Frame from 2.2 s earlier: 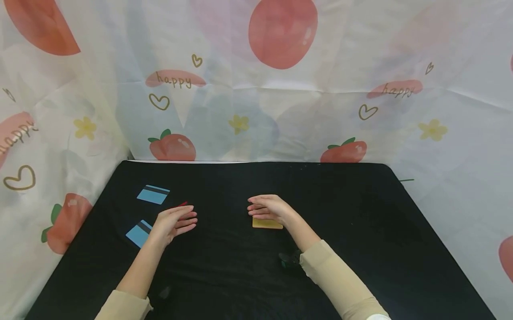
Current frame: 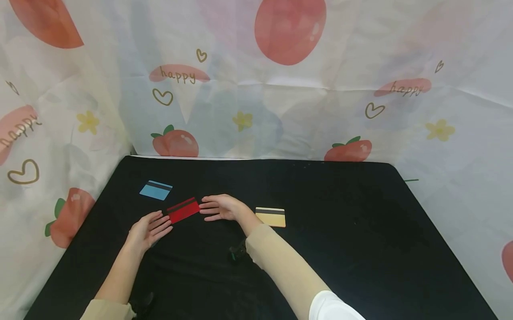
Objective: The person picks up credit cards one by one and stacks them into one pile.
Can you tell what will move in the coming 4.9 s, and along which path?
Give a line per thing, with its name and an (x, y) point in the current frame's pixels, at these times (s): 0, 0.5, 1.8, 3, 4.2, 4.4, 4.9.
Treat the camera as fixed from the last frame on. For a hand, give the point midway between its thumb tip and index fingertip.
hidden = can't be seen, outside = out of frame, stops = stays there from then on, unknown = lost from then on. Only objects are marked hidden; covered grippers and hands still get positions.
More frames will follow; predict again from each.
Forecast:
red credit card: (183, 211) (184, 210) (189, 206) (210, 203) (239, 207) (244, 207) (256, 210)
left hand: (171, 210) (177, 212) (185, 209) (206, 206) (234, 208) (238, 208) (250, 210)
right hand: (213, 199) (215, 198) (214, 201) (235, 200) (264, 207) (268, 208) (279, 211)

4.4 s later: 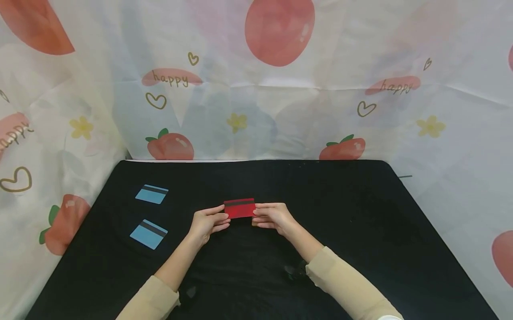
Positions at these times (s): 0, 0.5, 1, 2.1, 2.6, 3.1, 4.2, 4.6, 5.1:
red credit card: (240, 208) (251, 210) (260, 212) (267, 217) stops
left hand: (234, 209) (246, 211) (256, 212) (264, 215) (263, 215) (263, 216) (263, 216) (262, 216) (249, 211)
right hand: (263, 208) (275, 211) (285, 212) (291, 216) (289, 217) (288, 217) (288, 218) (288, 217) (288, 211)

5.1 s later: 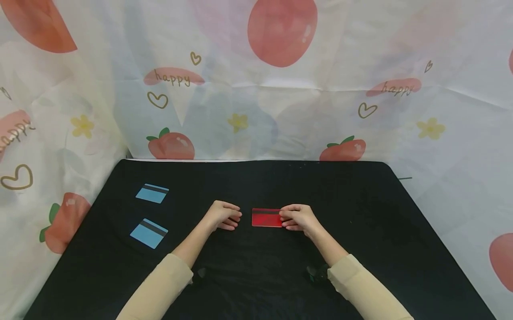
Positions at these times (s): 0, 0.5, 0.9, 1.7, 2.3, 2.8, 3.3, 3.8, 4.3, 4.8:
left hand: (250, 211) (220, 209) (195, 209) (146, 213) (131, 216) (137, 218) (141, 220) (147, 225) stops
right hand: (289, 211) (272, 212) (254, 214) (212, 225) (188, 228) (182, 229) (181, 227) (183, 227) (183, 227) (186, 225)

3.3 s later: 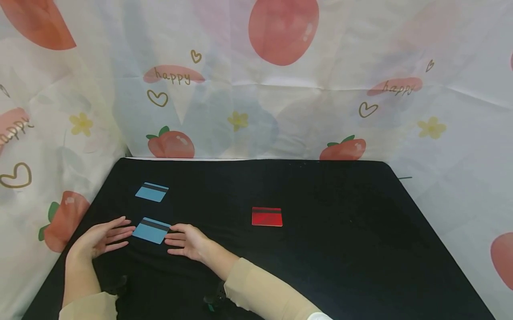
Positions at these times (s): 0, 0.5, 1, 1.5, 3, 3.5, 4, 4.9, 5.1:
blue credit card: (151, 230) (151, 231) (151, 230) (154, 228) (184, 211) (196, 210) (207, 209) (231, 208) (235, 207)
left hand: (141, 219) (147, 224) (146, 228) (149, 226) (177, 211) (189, 209) (201, 210) (225, 208) (229, 207)
right hand: (181, 227) (183, 226) (183, 226) (186, 224) (208, 208) (219, 208) (230, 207) (253, 206) (258, 206)

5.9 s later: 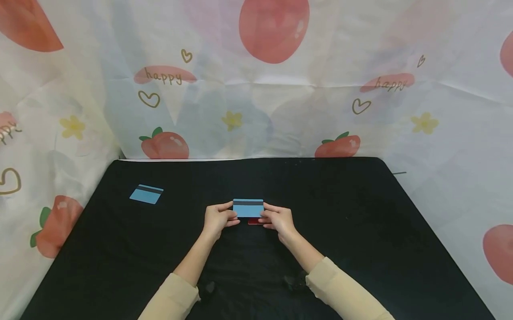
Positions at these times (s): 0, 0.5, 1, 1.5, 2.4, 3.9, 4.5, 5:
blue credit card: (248, 208) (258, 211) (262, 214) (263, 214) (263, 215) stops
left hand: (243, 206) (255, 208) (259, 211) (260, 211) (260, 214) (259, 213) (237, 203) (203, 192)
right hand: (271, 207) (281, 209) (284, 211) (285, 212) (284, 212) (285, 210) (276, 202) (255, 197)

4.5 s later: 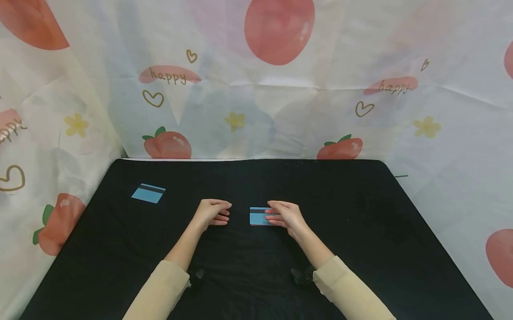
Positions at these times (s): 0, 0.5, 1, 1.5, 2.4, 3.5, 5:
blue credit card: (148, 193) (148, 193) (148, 193) (148, 193) (148, 193) (173, 199) (176, 198)
left hand: (240, 204) (205, 192) (172, 187) (147, 186) (144, 184) (167, 186) (172, 195)
right hand: (279, 203) (257, 198) (235, 195) (218, 197) (200, 196) unknown

